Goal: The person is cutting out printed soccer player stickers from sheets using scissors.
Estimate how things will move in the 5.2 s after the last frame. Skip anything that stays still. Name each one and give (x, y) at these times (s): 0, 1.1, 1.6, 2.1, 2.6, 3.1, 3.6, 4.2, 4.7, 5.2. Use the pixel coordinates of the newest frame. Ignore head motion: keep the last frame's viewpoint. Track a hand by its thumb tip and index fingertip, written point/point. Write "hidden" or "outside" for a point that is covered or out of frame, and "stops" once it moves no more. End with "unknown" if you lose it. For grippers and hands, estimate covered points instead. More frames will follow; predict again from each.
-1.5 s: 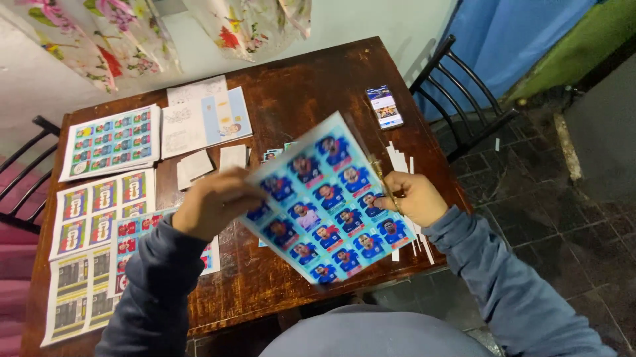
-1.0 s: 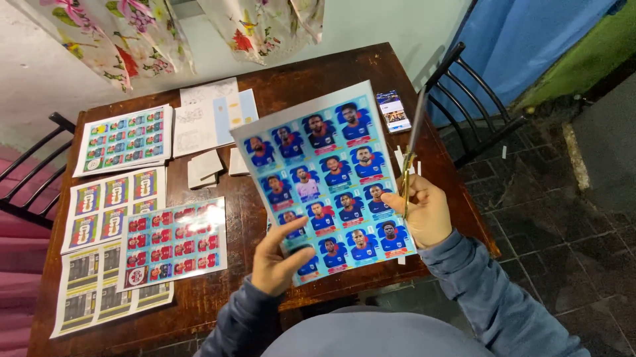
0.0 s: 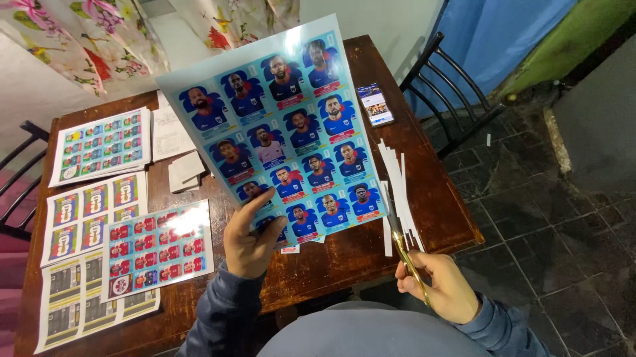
blue soccer player sticker sheet: (288, 144) (283, 144) (284, 145) (283, 146) (281, 146) (280, 146) (279, 149) (285, 160) (306, 179) (315, 175)
left hand: (283, 221)/(272, 192) (283, 225)/(271, 197) (284, 226)/(272, 198) (281, 228)/(271, 200) (280, 229)/(268, 201) (280, 230)/(268, 202) (279, 230)/(268, 202) (281, 235)/(270, 205) (291, 241)/(284, 209) (301, 243)/(295, 214)
right hand: (399, 280)/(402, 277) (398, 282)/(399, 277) (398, 283)/(400, 280) (398, 283)/(399, 280) (397, 284)/(399, 279) (397, 285)/(399, 281) (393, 281)/(401, 285) (396, 280)/(400, 283) (405, 272)/(396, 278) (399, 267)/(393, 257)

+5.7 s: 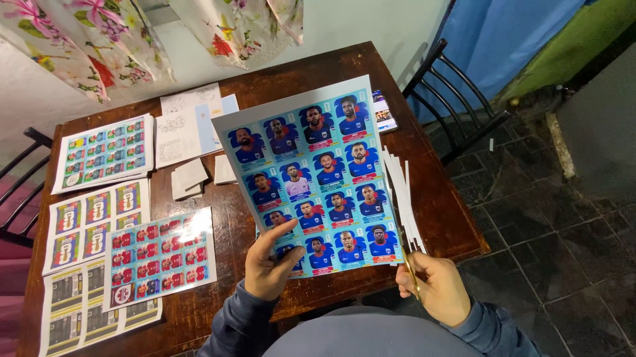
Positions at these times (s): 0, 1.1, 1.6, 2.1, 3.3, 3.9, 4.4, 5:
blue soccer player sticker sheet: (314, 182) (337, 204) (337, 204) (339, 213) (346, 220) (355, 217) (346, 217) (311, 189)
gold-handled scissors: (402, 246) (411, 242) (412, 241) (412, 234) (416, 227) (410, 197) (398, 149) (428, 163)
left hand: (302, 252)/(296, 224) (313, 265)/(311, 234) (313, 265)/(312, 235) (313, 268)/(313, 239) (318, 275)/(318, 245) (328, 261)/(329, 234) (284, 241)/(305, 232) (271, 239)/(268, 218)
right hand: (396, 274)/(401, 278) (404, 263)/(398, 257) (401, 263)/(400, 256) (404, 257)/(401, 255) (405, 244)/(405, 246) (404, 214)/(404, 222) (401, 182)/(408, 171) (412, 199)/(411, 187)

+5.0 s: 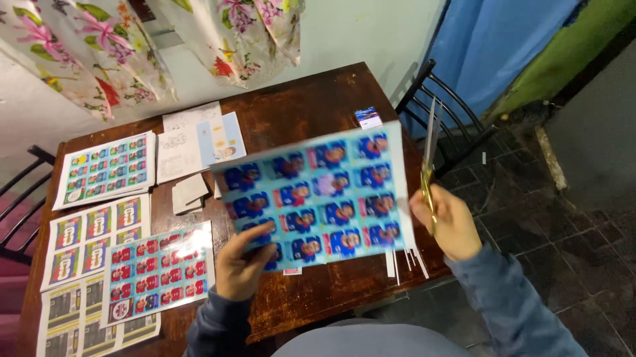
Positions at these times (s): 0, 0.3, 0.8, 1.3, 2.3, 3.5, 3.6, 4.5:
blue soccer player sticker sheet: (313, 201) (287, 181) (295, 187) (294, 188) (291, 189) (314, 213) stops
gold-handled scissors: (426, 177) (411, 251) (404, 250) (403, 249) (403, 252) (411, 253) stops
left hand: (274, 250)/(271, 230) (253, 241)/(245, 219) (259, 246)/(252, 223) (259, 247)/(252, 224) (255, 249)/(248, 226) (271, 263)/(268, 238) stops
right hand: (412, 211)/(410, 200) (413, 285)/(410, 278) (410, 291)/(403, 284) (411, 292)/(403, 284) (403, 294)/(408, 296) (408, 283)/(397, 275) (406, 284)/(399, 276) (402, 283)/(405, 286)

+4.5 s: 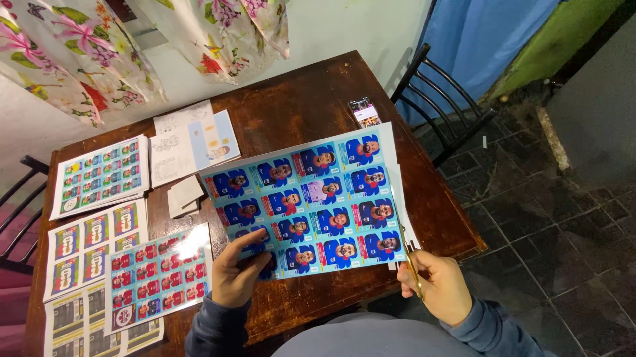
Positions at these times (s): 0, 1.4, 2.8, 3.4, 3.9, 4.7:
blue soccer player sticker sheet: (306, 205) (326, 220) (281, 158) (265, 147) stops
gold-handled scissors: (405, 245) (397, 222) (401, 225) (380, 238) stops
left hand: (268, 258)/(263, 234) (287, 256)/(286, 235) (270, 227)/(258, 204) (262, 224)/(245, 199) (263, 225)/(246, 200) (261, 228)/(243, 203)
right hand: (398, 272)/(402, 275) (390, 241)/(400, 250) (400, 253)/(394, 248) (385, 275)/(382, 270) (386, 277)/(383, 272) (383, 278)/(386, 276)

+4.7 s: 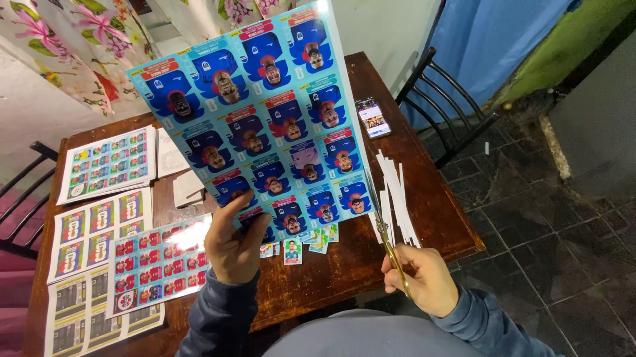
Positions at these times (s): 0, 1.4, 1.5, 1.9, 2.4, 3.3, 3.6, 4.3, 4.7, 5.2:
blue soccer player sticker sheet: (270, 139) (285, 164) (287, 165) (305, 178) (307, 176) (304, 174) (304, 175) (327, 201) stops
gold-handled scissors: (385, 236) (380, 240) (381, 237) (391, 241) (395, 241) (395, 245) (396, 246) (401, 236) stops
left hand: (267, 218)/(250, 193) (267, 232)/(257, 205) (268, 234)/(259, 207) (289, 247)/(280, 220) (290, 245)/(280, 219) (289, 246)/(278, 220) (288, 247)/(278, 222) (300, 263)/(294, 237) stops
right hand: (385, 273)/(387, 272) (416, 265)/(394, 281) (415, 262)/(393, 279) (394, 266)/(375, 251) (397, 269)/(381, 253) (387, 268)/(390, 269) (385, 268)/(390, 270) (397, 258)/(381, 242) (394, 260)/(391, 256) (392, 258)/(393, 255)

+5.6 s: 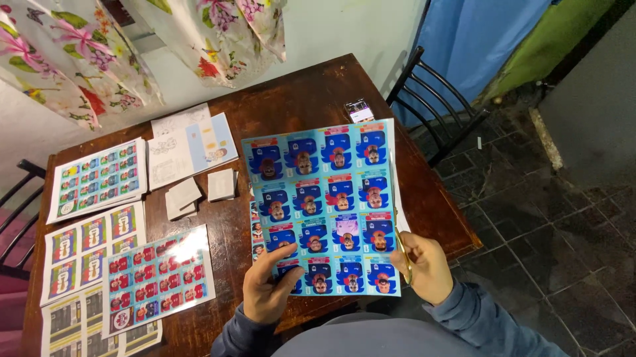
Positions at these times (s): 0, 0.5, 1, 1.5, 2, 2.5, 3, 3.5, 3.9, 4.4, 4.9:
blue soccer player sticker sheet: (326, 211) (333, 218) (335, 219) (341, 222) (349, 219) (350, 219) (264, 232) (221, 293) (229, 237) (188, 197) (165, 155)
gold-handled scissors: (399, 233) (405, 225) (406, 226) (409, 227) (415, 223) (405, 210) (415, 184) (243, 254) (292, 215) (298, 222) (276, 257)
left hand: (301, 271)/(295, 247) (307, 276)/(302, 251) (308, 275)/(302, 249) (311, 277)/(307, 251) (320, 271)/(317, 247) (323, 261)/(323, 240) (221, 275)/(232, 260) (176, 296)/(190, 290) (146, 283)/(138, 271) (181, 256)/(173, 231) (169, 222)/(149, 194)
right hand: (391, 255)/(386, 249) (395, 245)/(387, 239) (394, 246)/(396, 249) (399, 241)/(401, 249) (404, 237)/(404, 243) (398, 231)/(402, 241) (400, 218)/(405, 211) (257, 279)/(264, 263) (275, 246)/(281, 237) (291, 256)/(295, 249) (271, 289)/(283, 285)

